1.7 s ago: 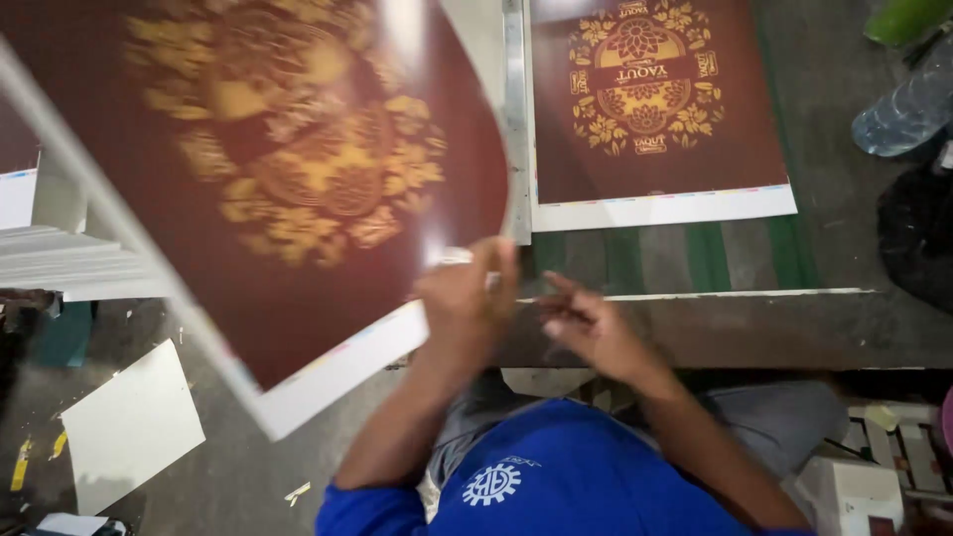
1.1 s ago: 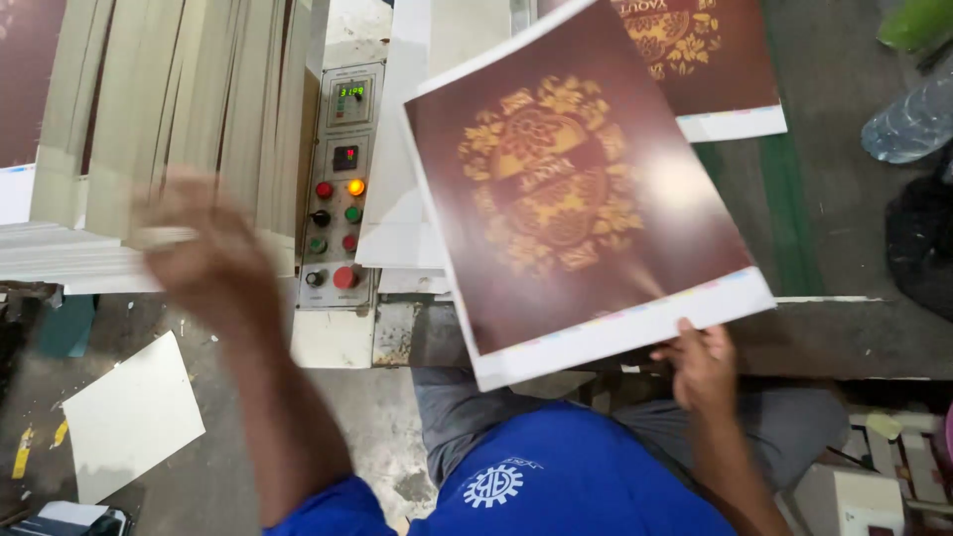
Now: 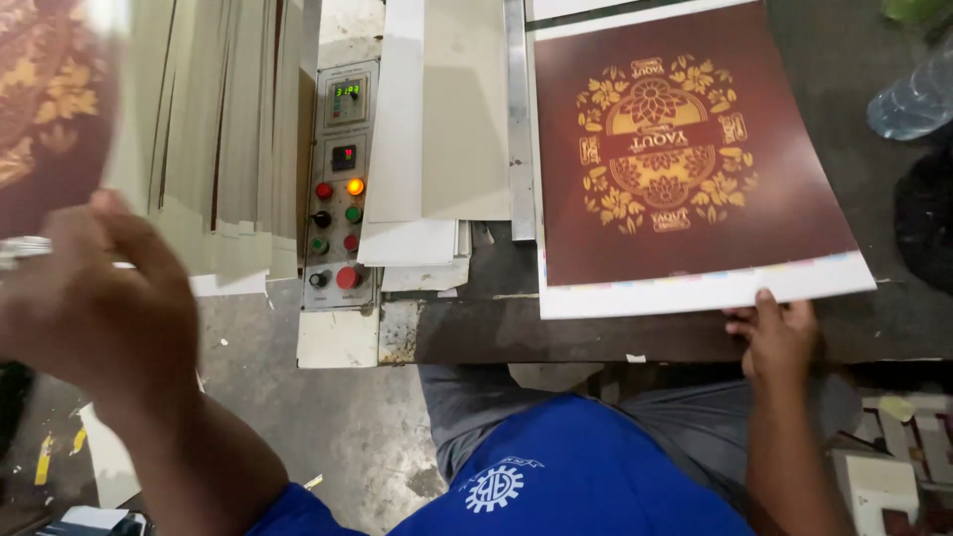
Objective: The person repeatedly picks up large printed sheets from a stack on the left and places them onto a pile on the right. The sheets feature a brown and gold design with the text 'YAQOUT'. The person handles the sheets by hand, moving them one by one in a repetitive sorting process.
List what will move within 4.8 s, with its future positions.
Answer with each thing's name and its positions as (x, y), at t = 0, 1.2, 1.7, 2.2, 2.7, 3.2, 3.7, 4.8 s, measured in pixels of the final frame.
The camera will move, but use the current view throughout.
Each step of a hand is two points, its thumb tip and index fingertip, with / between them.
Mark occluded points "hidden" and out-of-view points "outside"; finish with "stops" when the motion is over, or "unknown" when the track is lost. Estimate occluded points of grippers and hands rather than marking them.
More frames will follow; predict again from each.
brown and gold printed sheet: (663, 144) outside outside hidden hidden hidden hidden hidden
brown and gold printed sheet: (37, 97) (591, 173) (699, 192) (672, 137) outside outside outside hidden
brown and gold printed sheet: hidden outside (16, 82) (32, 83) (282, 115) (503, 158) (636, 191) outside
left hand: (87, 218)/(116, 264) (116, 219)/(23, 217) (48, 261)/(44, 254) (98, 238)/(142, 284) (553, 289)/(535, 280) (430, 239)/(406, 209) (91, 243)/outside (24, 224)/(43, 239)
right hand: (762, 292)/(766, 278) (717, 317)/(716, 302) (824, 363)/(829, 347) (762, 285)/(766, 271) (587, 297)/(586, 259) (634, 304)/(624, 302) (780, 341)/(783, 336) (738, 294)/(756, 274)

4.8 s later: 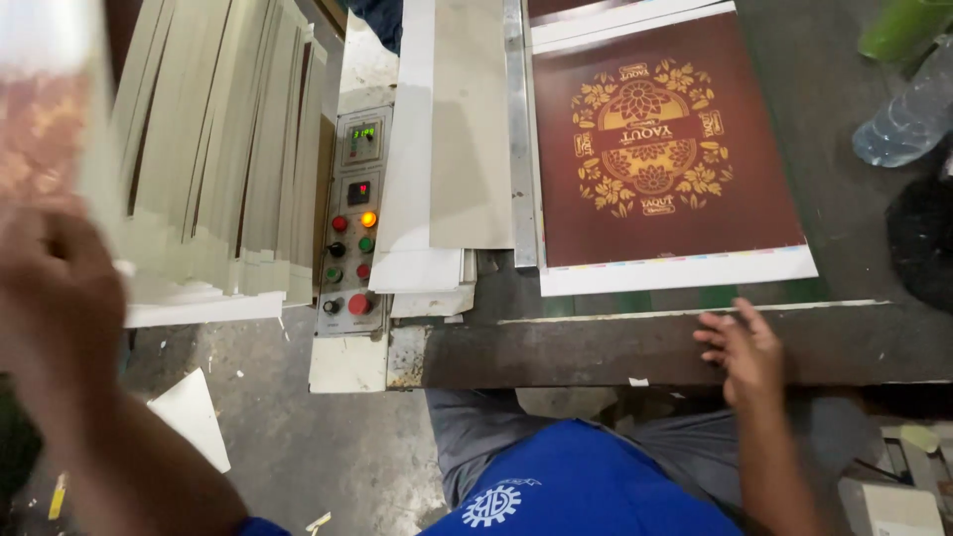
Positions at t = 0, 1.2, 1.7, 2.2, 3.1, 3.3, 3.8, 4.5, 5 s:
brown and gold printed sheet: (37, 119) (629, 209) (705, 236) (668, 163) (602, 78) (602, 78) (602, 78) (602, 78) hidden
brown and gold printed sheet: hidden (37, 97) hidden hidden (447, 190) (496, 224) (623, 221) (641, 167) (618, 44)
brown and gold printed sheet: hidden hidden hidden hidden outside outside outside outside (69, 147)
left hand: (88, 237)/(100, 252) (123, 247)/(15, 239) unknown
right hand: (731, 318)/(747, 300) (764, 357)/(772, 343) (837, 401)/(841, 396) (767, 292)/(773, 284) (550, 346)/(544, 340) (627, 321)/(621, 314) (776, 375)/(781, 359) (757, 296)/(768, 282) (602, 293)/(602, 269)

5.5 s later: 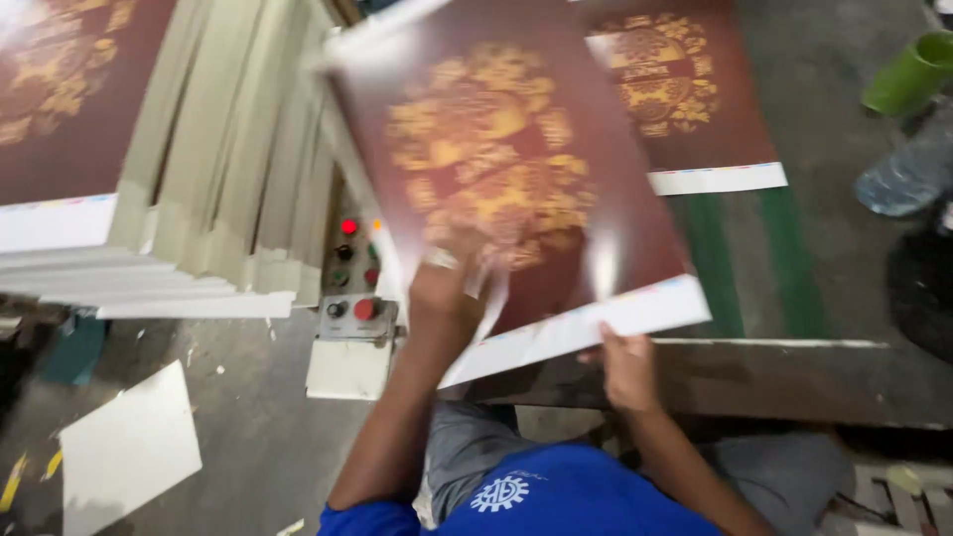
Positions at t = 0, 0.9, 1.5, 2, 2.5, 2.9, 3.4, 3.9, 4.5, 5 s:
brown and gold printed sheet: (488, 164) (707, 211) (723, 109) (723, 109) (723, 109) (723, 109) hidden hidden hidden hidden
brown and gold printed sheet: (45, 60) (113, 79) (217, 82) (411, 86) (569, 196) (695, 226) (684, 183) (683, 120) stops
brown and gold printed sheet: hidden hidden hidden (49, 91) (49, 91) (49, 91) (107, 97) (100, 135) (428, 131) (686, 225)
brown and gold printed sheet: hidden hidden hidden hidden hidden hidden hidden (181, 135) (105, 102) (114, 111)
left hand: (494, 267)/(482, 232) (116, 193)/(104, 203) unknown
right hand: (603, 326)/(597, 321) (770, 383)/(776, 370) (730, 334)/(753, 318) (535, 338)/(536, 293) (683, 339)/(683, 328) (809, 416)/(814, 405) (765, 342)/(771, 330) (725, 325)/(744, 313) (587, 325)/(589, 303) (797, 396)/(805, 384)

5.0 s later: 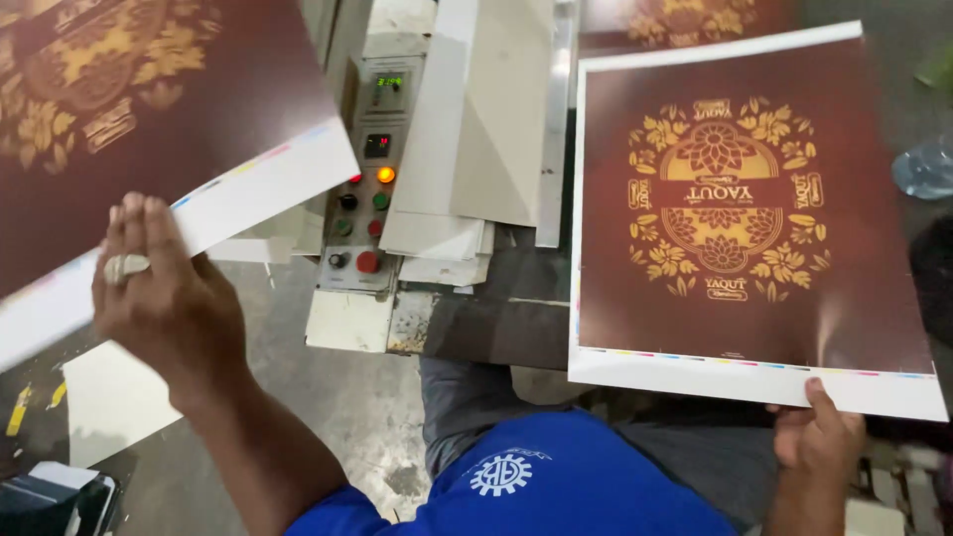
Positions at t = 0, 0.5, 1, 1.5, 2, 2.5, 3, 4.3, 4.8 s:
brown and gold printed sheet: (725, 198) (695, 190) (709, 44) (709, 44) (709, 44) (709, 44) hidden hidden hidden
brown and gold printed sheet: (89, 37) (142, 53) (181, 68) (521, 110) (680, 205) (714, 219) (692, 166) (689, 58) hidden
brown and gold printed sheet: hidden hidden hidden (47, 43) (47, 43) (74, 31) (106, 17) (719, 205) (776, 211)
left hand: (176, 235)/(156, 207) (230, 228)/(240, 227) (328, 253)/(323, 234) (548, 309)/(538, 275) (144, 148)/(48, 127) unknown
right hand: (812, 380)/(822, 368) (775, 342)/(786, 327) (742, 311)/(778, 296) (609, 271)/(602, 263) (771, 365)/(781, 359) (800, 379)/(808, 372) (768, 327)/(772, 317) (795, 384)/(808, 367) (791, 394)/(794, 388)

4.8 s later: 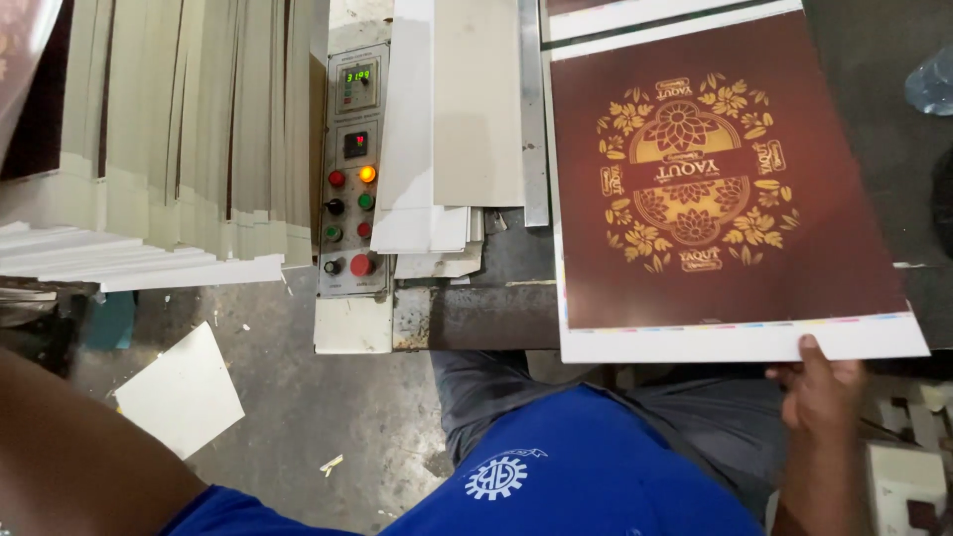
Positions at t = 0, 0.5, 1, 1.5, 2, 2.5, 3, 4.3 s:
brown and gold printed sheet: (692, 176) (635, 8) (635, 8) (635, 8) (635, 8) hidden hidden hidden
brown and gold printed sheet: (5, 108) (11, 114) (319, 138) (580, 153) (711, 176) (671, 144) (660, 72) (660, 72)
brown and gold printed sheet: hidden hidden outside outside outside outside outside (644, 188)
right hand: (804, 337)/(808, 329) (775, 260)/(778, 244) (540, 309)/(539, 268) (705, 300)/(709, 287) (835, 348)/(842, 339) (774, 303)/(781, 287) (738, 269)/(750, 248) (807, 338)/(810, 328)

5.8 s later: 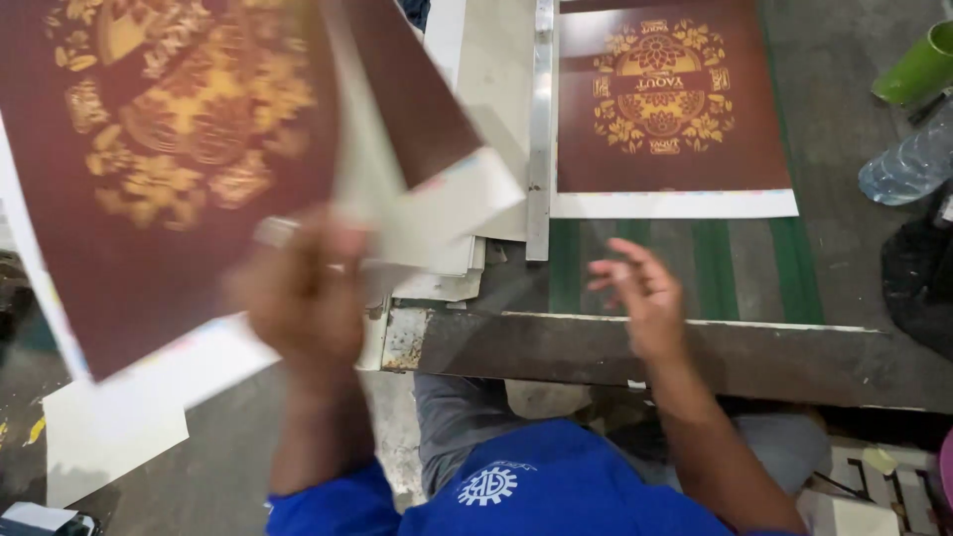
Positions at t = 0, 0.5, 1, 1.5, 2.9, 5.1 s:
brown and gold printed sheet: (179, 74) (458, 99) (715, 211) (724, 186) (646, 21) hidden
brown and gold printed sheet: (410, 104) (473, 158) (516, 195) (515, 192) (399, 141) (650, 31)
brown and gold printed sheet: hidden (82, 61) (82, 61) (82, 61) (82, 61) outside
left hand: (358, 239)/(345, 234) (585, 323)/(576, 271) (557, 365)/(533, 279) (466, 358)/(472, 303) (333, 336)/(333, 317) (109, 162)/(121, 181)
right hand: (619, 271)/(616, 244) (629, 289)/(637, 277) (791, 390)/(799, 387) (804, 364)/(815, 354) (687, 148)/(693, 142) (659, 192)/(660, 184)

